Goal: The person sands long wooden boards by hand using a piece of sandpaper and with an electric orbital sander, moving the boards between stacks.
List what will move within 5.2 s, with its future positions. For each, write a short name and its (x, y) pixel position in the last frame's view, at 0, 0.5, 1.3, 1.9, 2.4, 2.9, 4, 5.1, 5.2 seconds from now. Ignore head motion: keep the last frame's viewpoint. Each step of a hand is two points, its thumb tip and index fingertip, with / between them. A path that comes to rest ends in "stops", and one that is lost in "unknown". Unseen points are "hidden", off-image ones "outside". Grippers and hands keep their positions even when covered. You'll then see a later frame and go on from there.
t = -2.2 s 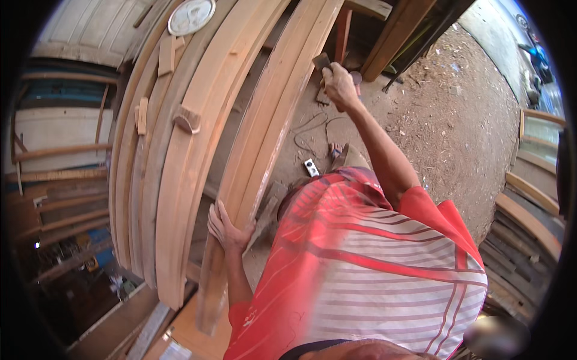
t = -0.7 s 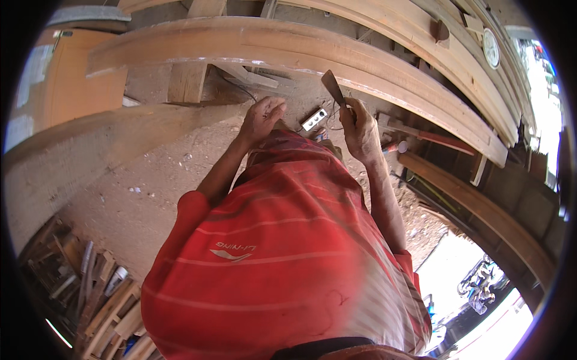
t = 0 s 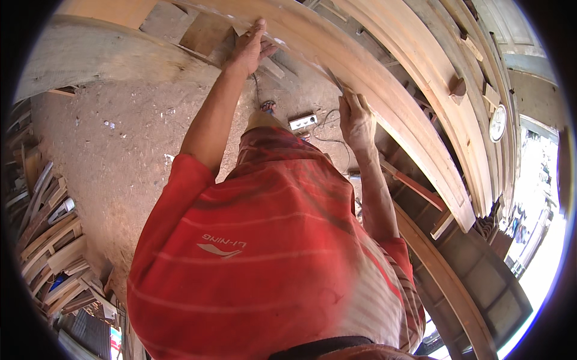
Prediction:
metal putty knife with wooden handle: (339, 84) (335, 80) (323, 72) (313, 65) (351, 117) (383, 141) outside hidden hidden
sandpaper-wrapped wooden block: (457, 88) (457, 88) (457, 88) (457, 88) (457, 88) (457, 88) (450, 84) (383, 123) (383, 124)
left hand: (262, 22)/(262, 24) (263, 22)/(262, 24) (265, 24)/(262, 27) (255, 71)/(261, 80) (249, 95)/(249, 102) (278, 103)/(274, 106) outside (371, 138)/(375, 109) (363, 139)/(367, 110)
right hand: (342, 102)/(344, 92) (340, 96)/(342, 86) (328, 91)/(330, 81) (321, 86)/(323, 74) (341, 130)/(348, 110) (373, 159)/(384, 149) (455, 86)/(458, 97) (382, 131)/(386, 121) (380, 131)/(386, 121)

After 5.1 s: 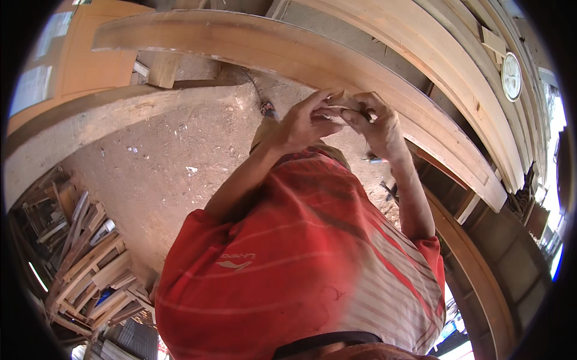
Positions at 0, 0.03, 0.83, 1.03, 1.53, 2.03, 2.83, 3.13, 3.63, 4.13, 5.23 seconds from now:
sandpaper-wrapped wooden block: (346, 105) (346, 107) (307, 91) (217, 72) (228, 76) (187, 69) (127, 54) (120, 58) (119, 53) (237, 63) (121, 57)
left hand: (336, 126)/(336, 92) (329, 129)/(329, 95) (241, 152)/(235, 144) (246, 137)/(243, 126) (244, 176)/(238, 173) (130, 156)/(134, 147) (125, 127)/(114, 125) (126, 132)/(121, 127) (129, 135)/(122, 131) (103, 128)/(99, 133) (131, 137)/(121, 131)
right hand: (347, 115)/(353, 102) (346, 116)/(352, 102) (322, 101)/(323, 89) (249, 76)/(249, 65) (259, 78)/(259, 69) (224, 72)/(227, 61) (153, 55)/(155, 47) (143, 58)/(144, 52) (141, 56)/(141, 51) (258, 83)/(256, 72) (142, 59)/(143, 53)

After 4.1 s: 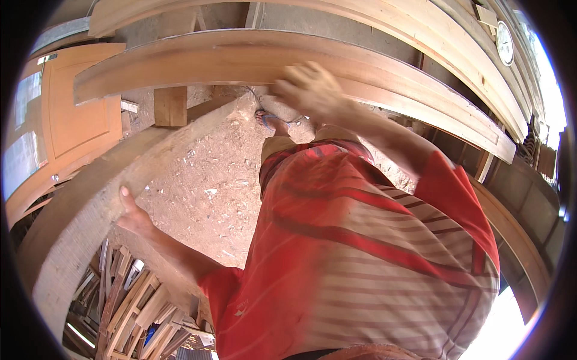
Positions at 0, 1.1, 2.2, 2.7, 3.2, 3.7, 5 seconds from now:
sandpaper-wrapped wooden block: (282, 91) (137, 97) (87, 106) (89, 110) (89, 103) (142, 91) (433, 120)
left hand: (121, 186)/(116, 191) (156, 187)/(141, 183) (164, 201)/(160, 195) (167, 202)/(165, 198) (169, 199)/(168, 196) (139, 199)/(132, 196) (315, 145)/(302, 119)
right hand: (285, 100)/(281, 89) (139, 100)/(139, 92) (95, 106)/(89, 103) (94, 111)/(89, 106) (96, 106)/(93, 103) (158, 102)/(151, 96) (432, 136)/(434, 125)

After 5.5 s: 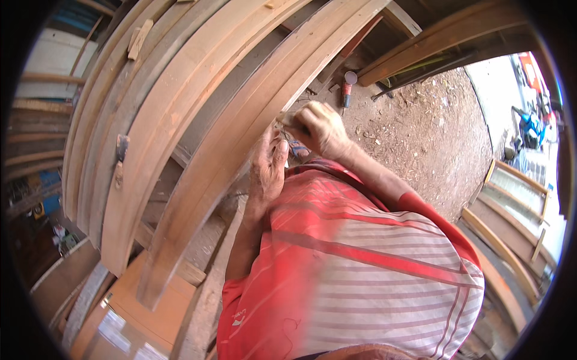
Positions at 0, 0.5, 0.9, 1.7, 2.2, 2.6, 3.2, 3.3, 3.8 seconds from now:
metal putty knife with wooden handle: (121, 159) (121, 159) (121, 159) (121, 159) (133, 146) (142, 92) (395, 18) (401, 13) (387, 17)
sandpaper-wrapped wooden block: (290, 121) (286, 123) (284, 92) (276, 142) (216, 179) (250, 147) (278, 70) stops
left hand: (286, 144)/(277, 126) (294, 126)/(288, 112) (293, 97)/(288, 81) (285, 141)/(277, 128) (223, 171)/(220, 160) (259, 147)/(252, 136) (280, 59)/(269, 58) (277, 59)/(268, 59) (275, 61)/(266, 62)
right hand: (295, 130)/(301, 119) (302, 152)/(305, 139) (369, 140)/(370, 137) (177, 133)/(174, 125) (133, 181)/(132, 172) (164, 113)/(150, 95) (400, 24)/(397, 24) (404, 18)/(402, 18) (395, 25)/(393, 21)

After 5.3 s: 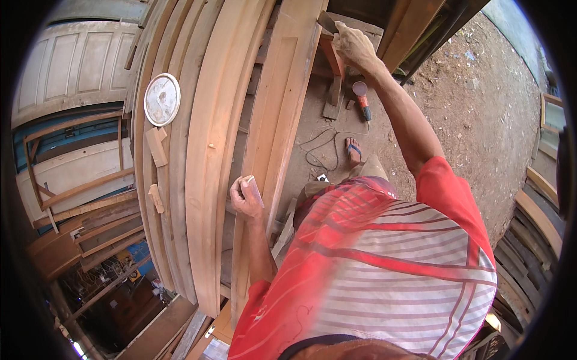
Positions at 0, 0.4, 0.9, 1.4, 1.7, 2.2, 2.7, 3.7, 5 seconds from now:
metal putty knife with wooden handle: (329, 24) (312, 95) (315, 80) (309, 74) (309, 70) (310, 58) (315, 39) (410, 141) (448, 118)
sandpaper-wrapped wooden block: (252, 190) (253, 190) (253, 189) (253, 189) (254, 188) (253, 189) (252, 189) (276, 194) (305, 61)
left hand: (244, 181)/(242, 178) (246, 180)/(243, 177) (245, 181)/(243, 178) (245, 181)/(243, 177) (247, 180)/(243, 177) (245, 182)/(241, 178) (249, 183)/(241, 179) (282, 196)/(271, 191) (312, 67)/(300, 65)
right hand: (338, 36)/(339, 31) (327, 99)/(326, 86) (330, 86)/(328, 73) (311, 92)/(311, 74) (311, 84)/(311, 69) (312, 67)/(313, 58) (314, 46)/(313, 41) (411, 147)/(413, 142) (443, 118)/(444, 117)

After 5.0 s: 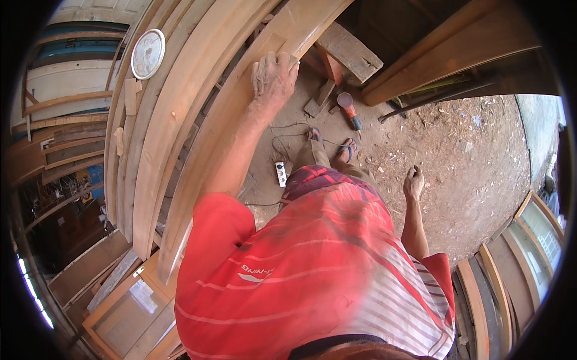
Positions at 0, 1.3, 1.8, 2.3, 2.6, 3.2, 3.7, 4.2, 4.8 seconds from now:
metal putty knife with wooden handle: (416, 171) (397, 193) hidden hidden hidden (403, 199) (408, 178) (400, 147) (232, 103)
sandpaper-wrapped wooden block: (290, 63) (321, 13) outside outside outside outside (213, 183) (213, 182) (150, 144)
left hand: (295, 71)/(283, 65) (346, 15)/(337, 8) (361, 1)/outside outside outside (360, 2)/outside (215, 187)/(208, 184) (218, 184)/(206, 182) (157, 145)/(145, 141)
right hand: (412, 167)/(415, 167) (395, 190)/(397, 190) (371, 216)/(372, 216) (358, 218)/(357, 218) (368, 222)/(367, 222) (399, 200)/(395, 201) (404, 174)/(404, 174) (396, 153)/(400, 148) (244, 116)/(233, 98)

